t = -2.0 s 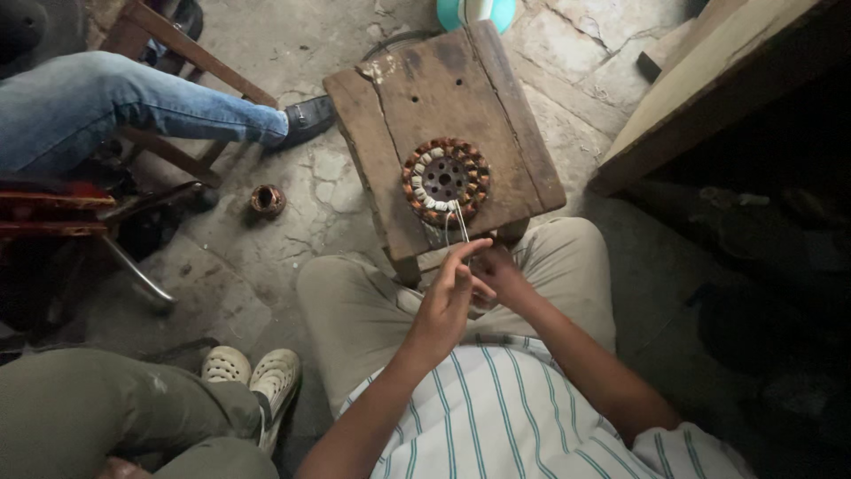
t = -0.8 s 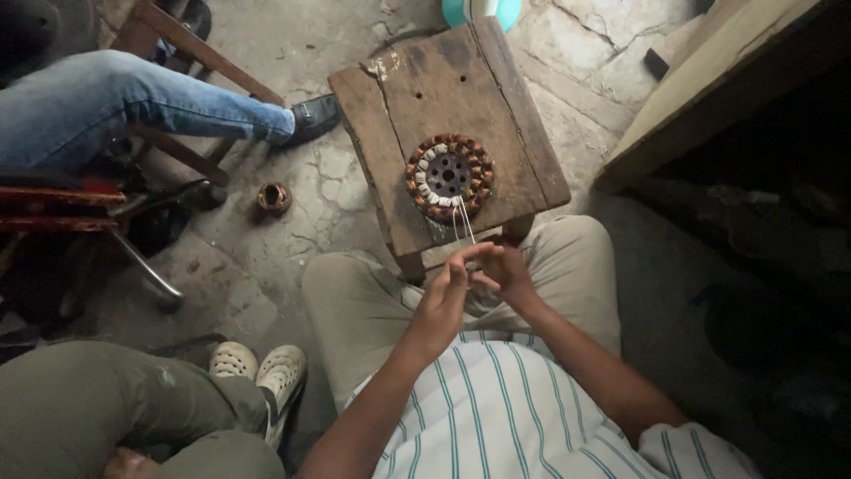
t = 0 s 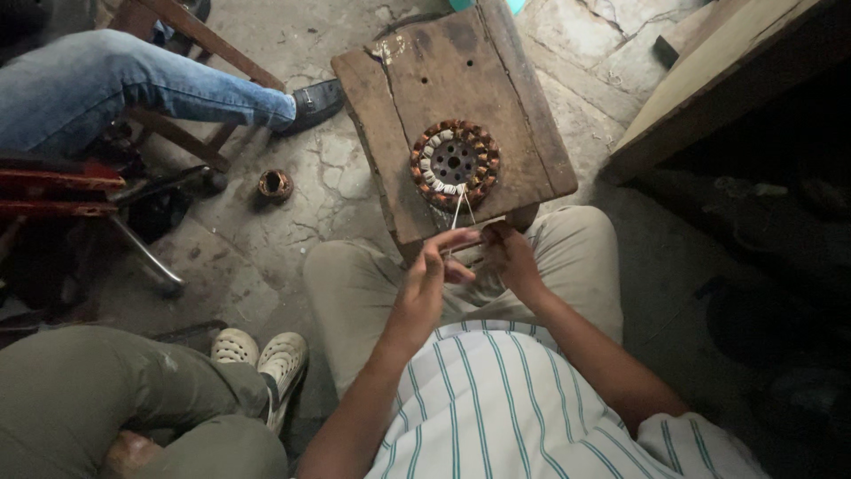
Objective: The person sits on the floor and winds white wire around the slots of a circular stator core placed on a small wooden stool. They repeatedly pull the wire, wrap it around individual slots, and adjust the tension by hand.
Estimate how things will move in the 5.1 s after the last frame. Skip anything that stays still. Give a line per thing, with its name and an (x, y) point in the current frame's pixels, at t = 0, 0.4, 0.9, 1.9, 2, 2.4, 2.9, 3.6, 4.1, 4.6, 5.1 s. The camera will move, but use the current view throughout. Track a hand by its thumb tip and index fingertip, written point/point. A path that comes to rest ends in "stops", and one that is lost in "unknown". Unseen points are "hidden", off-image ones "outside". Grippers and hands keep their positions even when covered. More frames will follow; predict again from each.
white winding wire: (455, 224) (449, 233) (474, 231) (435, 232) (437, 232) (440, 238) (446, 235) (453, 238) (461, 228) (469, 234) (480, 240)
left hand: (429, 253)/(464, 233) (416, 239)/(451, 231) (466, 261)/(482, 259) (406, 239)/(419, 254) (408, 241)/(421, 257) (425, 245)/(434, 255) (443, 243)/(446, 237) (443, 244)/(448, 235) (453, 255)/(458, 239) (458, 248)/(452, 242) (437, 285)/(441, 282)
right hand: (493, 243)/(487, 234) (489, 238)/(488, 234) (483, 251)/(486, 240) (507, 235)/(510, 229) (518, 225)/(520, 223) (515, 222)/(517, 226) (513, 244)/(512, 238) (474, 260)/(474, 254) (476, 247)/(471, 241) (461, 247)/(453, 244) (468, 250)/(457, 234)

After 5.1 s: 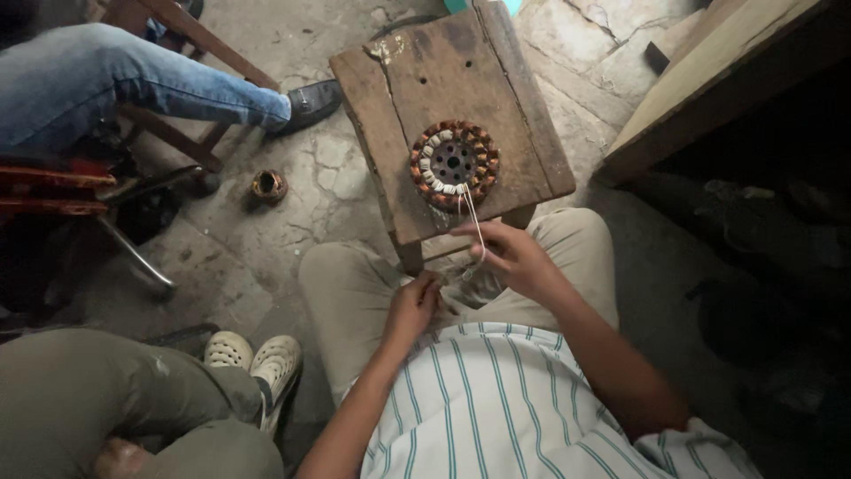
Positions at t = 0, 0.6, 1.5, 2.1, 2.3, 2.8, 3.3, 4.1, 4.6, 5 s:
white winding wire: (479, 239) (449, 250) (490, 213) (480, 266) (477, 267) (472, 235) (471, 235) (463, 260) (449, 283) (443, 291)
left hand: (435, 286)/(439, 282) (413, 281)/(409, 279) (500, 238)/(497, 227) (480, 211)/(468, 193) (475, 197)/(461, 182) (452, 185)/(457, 177) (464, 185)/(463, 164) (461, 174)/(457, 158) (471, 167)/(457, 165) (461, 215)/(474, 191)
right hand: (468, 250)/(457, 233) (462, 292)/(452, 272) (477, 266)/(477, 273) (494, 304)/(501, 305) (491, 300)/(500, 302) (479, 287)/(482, 288) (481, 282)/(484, 281) (471, 279)/(472, 277) stops

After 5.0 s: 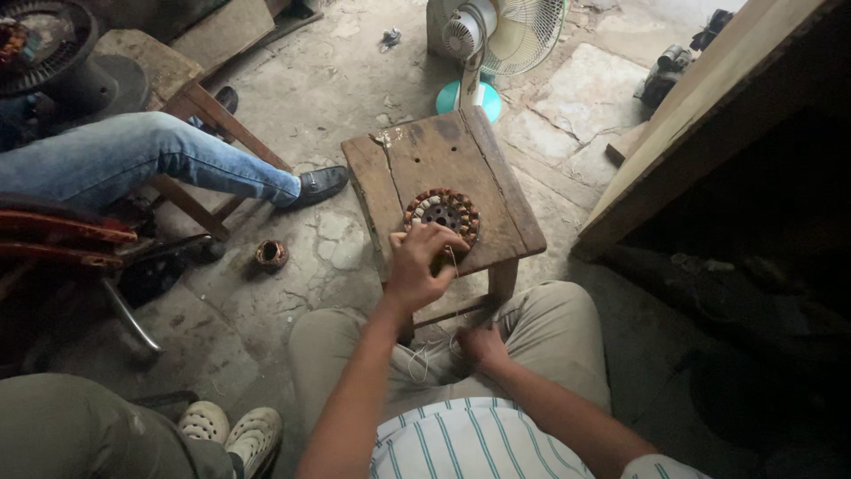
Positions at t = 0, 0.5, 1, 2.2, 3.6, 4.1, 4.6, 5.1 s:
white winding wire: (432, 349) (432, 350) (424, 349) (458, 343) (475, 321) (474, 333) (475, 336) (468, 325)
left hand: (450, 269)/(461, 248) (460, 269)/(464, 256) (462, 270)/(465, 258) (477, 264)/(469, 260) (461, 256)/(465, 248) (480, 282)/(474, 273) (474, 279)/(467, 268) (473, 280)/(464, 272)
right hand: (464, 344)/(462, 341) (478, 298)/(472, 303) (455, 350)/(460, 345) (540, 393)/(518, 381) (550, 358)/(550, 354) (537, 340)/(535, 334) (489, 250)/(483, 238) (487, 227)/(488, 218)

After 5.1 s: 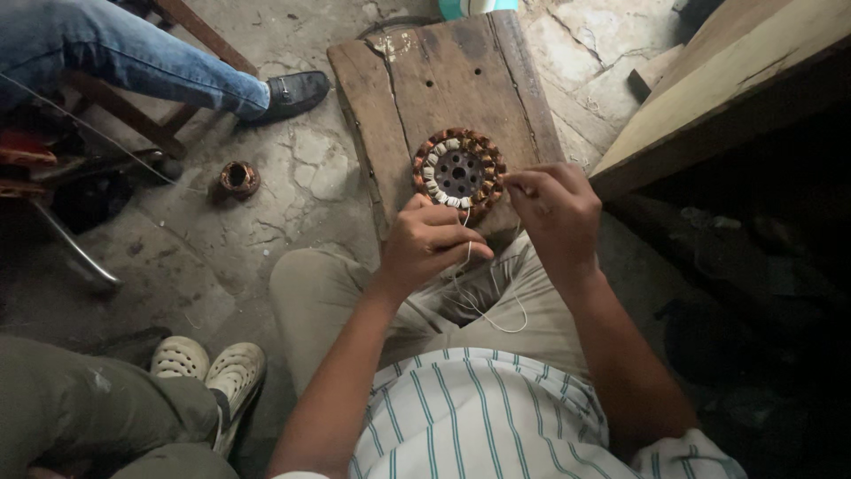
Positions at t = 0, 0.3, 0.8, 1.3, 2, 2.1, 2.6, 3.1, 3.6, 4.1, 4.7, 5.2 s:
white winding wire: (479, 309) (480, 306) (484, 303) (483, 299) (477, 299) (478, 298) (481, 298) stops
right hand: (508, 187)/(513, 178) (501, 188)/(500, 171) (494, 188)/(484, 173) (486, 186)/(480, 170) (491, 190)/(479, 168) (491, 189)/(479, 170) (491, 184)/(474, 168) (487, 188)/(466, 179) (498, 191)/(476, 181) (495, 207)/(466, 187) (506, 214)/(486, 193) (491, 202)/(471, 183)

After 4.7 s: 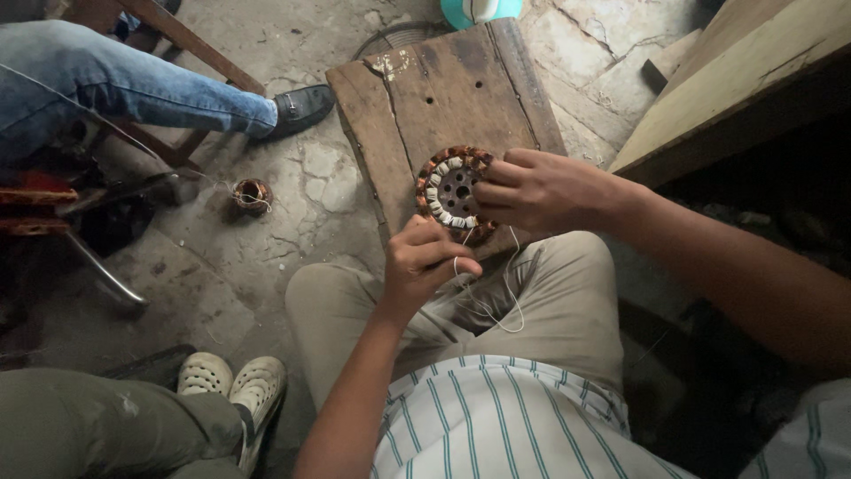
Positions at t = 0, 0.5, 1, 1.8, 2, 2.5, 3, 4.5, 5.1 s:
white winding wire: (484, 309) (485, 308) (486, 307) (487, 305) (488, 304) (488, 302) (489, 301) (498, 273) (502, 256)
right hand: (508, 224)/(486, 205) (492, 214)/(470, 196) (500, 223)/(474, 199) (492, 226)/(476, 212) (501, 226)/(484, 212) (498, 222)/(477, 208) (499, 229)/(474, 210) (493, 274)/(511, 273) (505, 264)/(510, 261)

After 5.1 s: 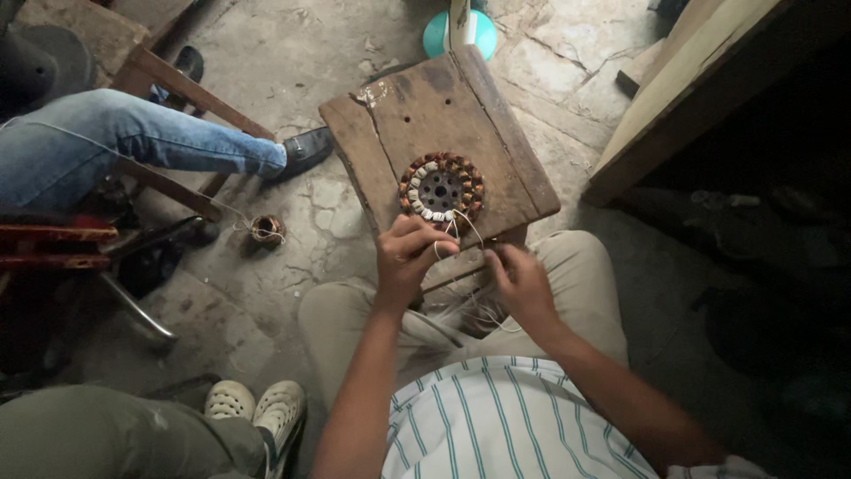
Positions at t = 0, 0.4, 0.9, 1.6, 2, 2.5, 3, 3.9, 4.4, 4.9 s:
white winding wire: (479, 242) (463, 254) (458, 250) (458, 245) (459, 248) (454, 235) (456, 245) (502, 266) (498, 236) (474, 230)
left hand: (456, 246)/(452, 239) (456, 245)/(452, 240) (457, 246)/(453, 241) (457, 245)/(453, 239) (458, 244)/(454, 240) (459, 248)/(457, 241) (463, 249)/(454, 242) (450, 339)/(447, 328) (442, 348)/(460, 332) (465, 325)/(454, 299)
right hand: (488, 254)/(493, 252) (472, 286)/(463, 278) (451, 272)/(473, 236) (458, 255)/(467, 251) (463, 266)/(477, 261) (461, 248)/(468, 238) (497, 294)/(497, 288) (622, 281)/(617, 277) (654, 298)/(654, 297) (488, 247)/(495, 230)

